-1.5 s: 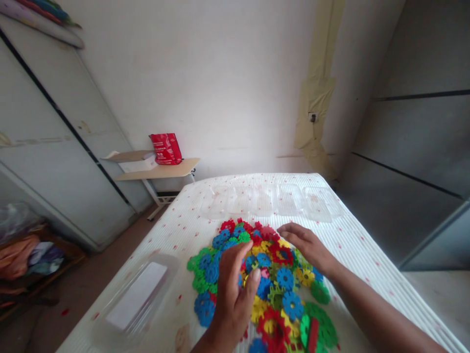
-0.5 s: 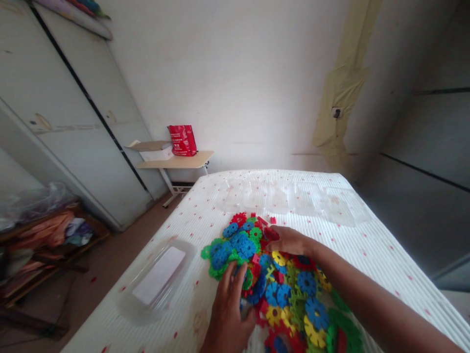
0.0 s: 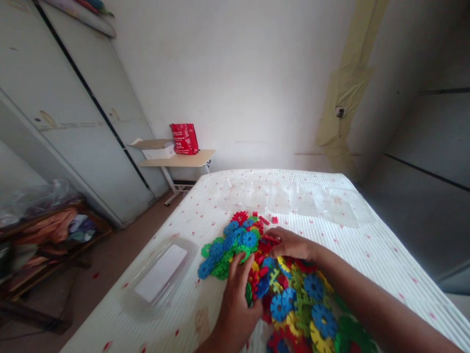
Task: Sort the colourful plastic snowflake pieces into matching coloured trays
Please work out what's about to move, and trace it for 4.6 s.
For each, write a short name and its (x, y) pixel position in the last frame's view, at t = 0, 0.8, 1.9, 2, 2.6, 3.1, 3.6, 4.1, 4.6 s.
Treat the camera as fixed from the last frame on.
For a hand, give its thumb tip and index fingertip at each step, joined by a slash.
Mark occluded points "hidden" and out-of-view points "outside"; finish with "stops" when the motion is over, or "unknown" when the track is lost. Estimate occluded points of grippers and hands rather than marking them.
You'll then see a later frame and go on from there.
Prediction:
pile of colourful plastic snowflake pieces: (278, 284) (280, 283) (283, 284) (281, 283) (269, 278) (265, 277) (264, 282) (265, 287) (287, 294)
left hand: (249, 298)/(253, 256) (255, 280)/(255, 247) (268, 272)/(250, 237) (260, 275)/(247, 245) (231, 276)/(222, 252) (237, 272)/(221, 243) (242, 264)/(229, 236) (239, 260)/(238, 233) (271, 265)/(274, 247)
right hand: (271, 256)/(262, 241) (279, 262)/(263, 237) (281, 255)/(272, 237) (283, 266)/(270, 245) (255, 228)/(254, 221) (240, 233)/(247, 221) (241, 250)/(235, 234) (248, 246)/(241, 231) (286, 245)/(277, 236)

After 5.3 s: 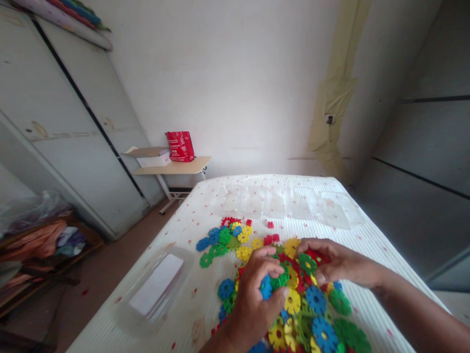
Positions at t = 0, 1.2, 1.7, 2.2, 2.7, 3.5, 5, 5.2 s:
pile of colourful plastic snowflake pieces: (288, 297) (265, 287) (263, 286) (268, 291) (276, 294) (290, 298) (284, 307) (283, 308)
left hand: (282, 288)/(282, 277) (227, 230)/(220, 221) (233, 233)/(234, 227) (240, 237)/(243, 231) (277, 253)/(278, 239) (262, 268)/(266, 275) (253, 307)/(254, 301) outside/(251, 319)
right hand: (318, 282)/(299, 258) (253, 241)/(243, 224) (245, 250)/(237, 236) (246, 254)/(241, 225) (279, 262)/(270, 224) (315, 268)/(304, 253) (300, 298)/(282, 289) (329, 307)/(308, 278)

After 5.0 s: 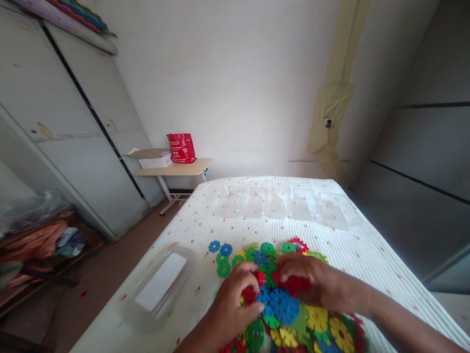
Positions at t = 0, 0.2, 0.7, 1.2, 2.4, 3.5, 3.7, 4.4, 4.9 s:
pile of colourful plastic snowflake pieces: (285, 302) (284, 303) (280, 304) (275, 292) (270, 286) (271, 273) (270, 266) (261, 249) (261, 266)
left hand: (255, 303)/(257, 296) outside/(253, 314) outside/(258, 311) (242, 324)/(251, 282) (234, 246)/(229, 238) (237, 231)/(238, 238) (240, 233)/(239, 228) (245, 246)/(248, 237) (244, 245)/(248, 239)
right hand: (301, 293)/(283, 285) (328, 301)/(308, 274) outside/(327, 311) outside/(289, 295) (299, 252)/(296, 239) (303, 240)/(300, 238) (290, 240)/(287, 230) (273, 258)/(267, 236) (275, 263)/(268, 241)

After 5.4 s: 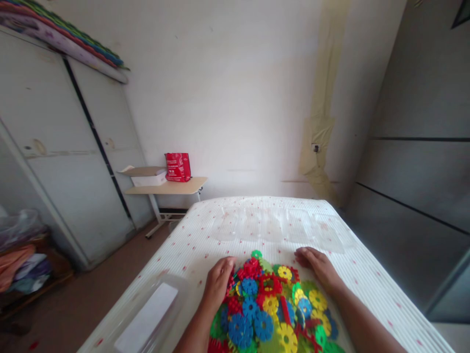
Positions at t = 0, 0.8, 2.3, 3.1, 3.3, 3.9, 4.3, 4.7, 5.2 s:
pile of colourful plastic snowflake pieces: (268, 309) (273, 331) (273, 331) (273, 331) (272, 328) (267, 304) (264, 299) (265, 297) (270, 300)
left hand: (233, 262)/(238, 262) (223, 262)/(228, 262) (223, 267)/(229, 265) (248, 317)/(244, 274) outside/(273, 333) (266, 343)/(271, 294) outside/(247, 301) (246, 352)/(247, 303) (251, 277)/(253, 263)
right hand: (302, 248)/(296, 253) (308, 254)/(306, 256) (314, 283)/(306, 277) (320, 328)/(306, 276) outside/(297, 328) outside/(281, 294) outside/(294, 295) (298, 332)/(292, 279) (327, 267)/(319, 263)

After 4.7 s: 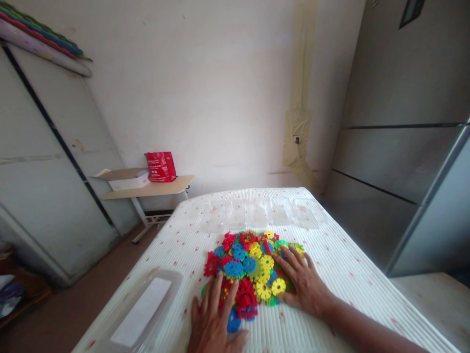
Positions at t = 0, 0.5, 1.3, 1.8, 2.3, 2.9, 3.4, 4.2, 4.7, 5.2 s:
light green square lattice piece: hidden (299, 249) (300, 237) (265, 258) (259, 265) (259, 264) (300, 244) (308, 241) (307, 244) (310, 238)
left hand: (237, 324)/(235, 283) (237, 259)/(239, 247) (250, 282)/(248, 258) (247, 281)/(247, 264) (248, 275)/(249, 257) (247, 274)/(252, 253) (240, 270)/(249, 252) (240, 269)/(248, 257) stops
right hand: (281, 299)/(275, 257) (305, 244)/(299, 241) (305, 236)/(305, 236) (272, 254)/(265, 251) (268, 263)/(259, 258) (265, 265)/(268, 256) (303, 240)/(301, 239) (303, 239)/(314, 237) (305, 246)/(312, 242) (310, 241)/(316, 241)

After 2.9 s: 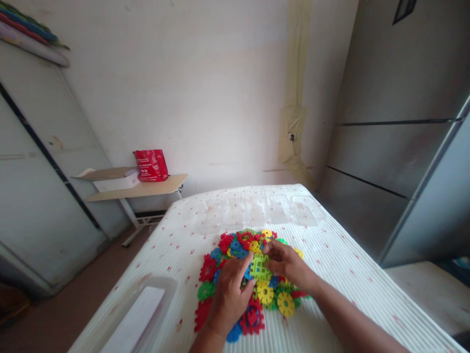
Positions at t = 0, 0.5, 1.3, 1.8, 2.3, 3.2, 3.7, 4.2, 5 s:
light green square lattice piece: (260, 266) (300, 242) (307, 238) (306, 241) (309, 235) (304, 218) stops
left hand: (247, 276)/(252, 254) (239, 273)/(248, 253) (239, 271)/(247, 258) (239, 271)/(247, 259) (240, 271)/(247, 259) (238, 271)/(245, 259) (232, 266)/(239, 259) (216, 265)/(225, 255) (221, 273)/(231, 256)
right hand: (266, 266)/(268, 256) (303, 238)/(301, 237) (302, 236)/(313, 234) (304, 243)/(311, 239) (310, 238)/(315, 238) (300, 217)/(303, 211) (292, 213)/(294, 216) (290, 241)/(290, 246) (289, 241)/(290, 246)

